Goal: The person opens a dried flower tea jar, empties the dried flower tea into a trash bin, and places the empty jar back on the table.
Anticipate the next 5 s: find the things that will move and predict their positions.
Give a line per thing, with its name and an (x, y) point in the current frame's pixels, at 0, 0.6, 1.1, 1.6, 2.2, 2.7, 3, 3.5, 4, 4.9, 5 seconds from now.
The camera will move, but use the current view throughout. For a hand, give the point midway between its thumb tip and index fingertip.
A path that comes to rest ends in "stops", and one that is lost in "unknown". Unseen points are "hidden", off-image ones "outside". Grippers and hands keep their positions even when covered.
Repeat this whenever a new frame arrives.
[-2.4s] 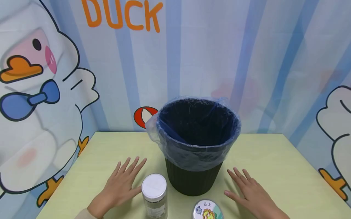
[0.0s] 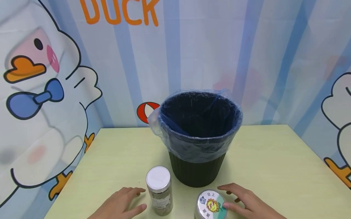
short clear plastic jar: (210, 210) (210, 210) (210, 210) (210, 210) (210, 210) (210, 210) (206, 211) (203, 211) (204, 213) (202, 215) (202, 215)
round lid with sunflower label: (212, 205) (212, 205) (212, 205) (212, 205) (212, 205) (212, 205) (210, 206) (209, 205) (209, 207) (211, 212) (211, 212)
left hand: (148, 191) (156, 212) (173, 218) (190, 200) (193, 198) (201, 198) (202, 198) (201, 197) (201, 196) (203, 201) (202, 201)
right hand: (216, 187) (213, 188) (210, 191) (208, 194) (205, 197) (203, 197) (201, 199) (199, 199) (197, 201) (196, 209) (196, 209)

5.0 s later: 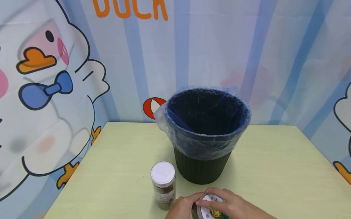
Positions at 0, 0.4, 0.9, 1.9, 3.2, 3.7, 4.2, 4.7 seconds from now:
right hand: (200, 206) (201, 208) (203, 213) (201, 204) (201, 209) (200, 200) (201, 201) (203, 202)

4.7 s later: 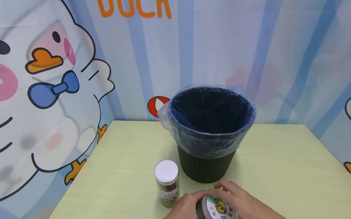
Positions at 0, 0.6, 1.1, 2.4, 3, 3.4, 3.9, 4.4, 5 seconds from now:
round lid with sunflower label: (220, 207) (220, 210) (220, 209) (228, 205) (240, 199) (245, 198) (248, 200) (248, 204) (249, 204)
dried flower tea: hidden hidden hidden (208, 212) (212, 214) stops
right hand: (206, 202) (207, 204) (206, 203) (215, 200) (225, 193) (230, 191) (233, 196) (234, 199) (234, 200)

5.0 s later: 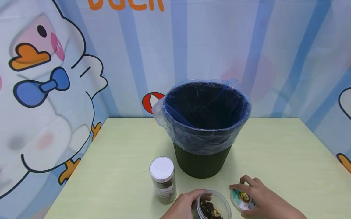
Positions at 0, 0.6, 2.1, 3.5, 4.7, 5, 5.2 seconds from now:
short clear plastic jar: (211, 207) (213, 209) (212, 204) (158, 134) (158, 93) (163, 86) (165, 85)
dried flower tea: (210, 210) (211, 211) (212, 206) (159, 133) (156, 96) (159, 90) (160, 90)
left hand: (209, 198) (211, 199) (211, 194) (164, 132) (163, 95) (168, 89) (170, 88)
right hand: (230, 194) (229, 189) (250, 119) (232, 95) (230, 99) stops

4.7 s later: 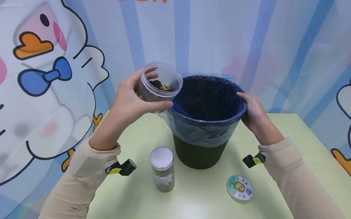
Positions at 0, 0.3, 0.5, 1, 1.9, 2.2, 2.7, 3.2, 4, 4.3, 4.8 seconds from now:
short clear plastic jar: (159, 86) (164, 79) (166, 78) (170, 76) (177, 82) (177, 82) (180, 83) (182, 82) (186, 86) (188, 88) (188, 88)
dried flower tea: (157, 88) (161, 83) (161, 83) (164, 81) (172, 86) (173, 88) (181, 92) (181, 93) hidden hidden (191, 108)
left hand: (164, 88) (169, 82) (171, 81) (175, 78) (180, 82) (180, 82) (182, 83) (181, 80) (186, 79) (189, 81) (190, 82)

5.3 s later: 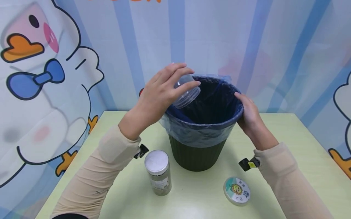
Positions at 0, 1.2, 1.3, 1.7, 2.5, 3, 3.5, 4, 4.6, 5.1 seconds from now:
short clear plastic jar: (184, 91) (171, 82) (168, 81) (161, 79) (140, 86) (135, 97) (130, 111) (125, 124) (123, 139) (120, 153)
left hand: (185, 85) (173, 83) (171, 82) (162, 80) (144, 87) (139, 97) (135, 108) (131, 120) (129, 136) (128, 149)
right hand: (227, 93) (226, 92) (226, 92) (226, 93) (229, 92) (237, 98) (236, 109) (236, 116) (236, 128) (234, 138)

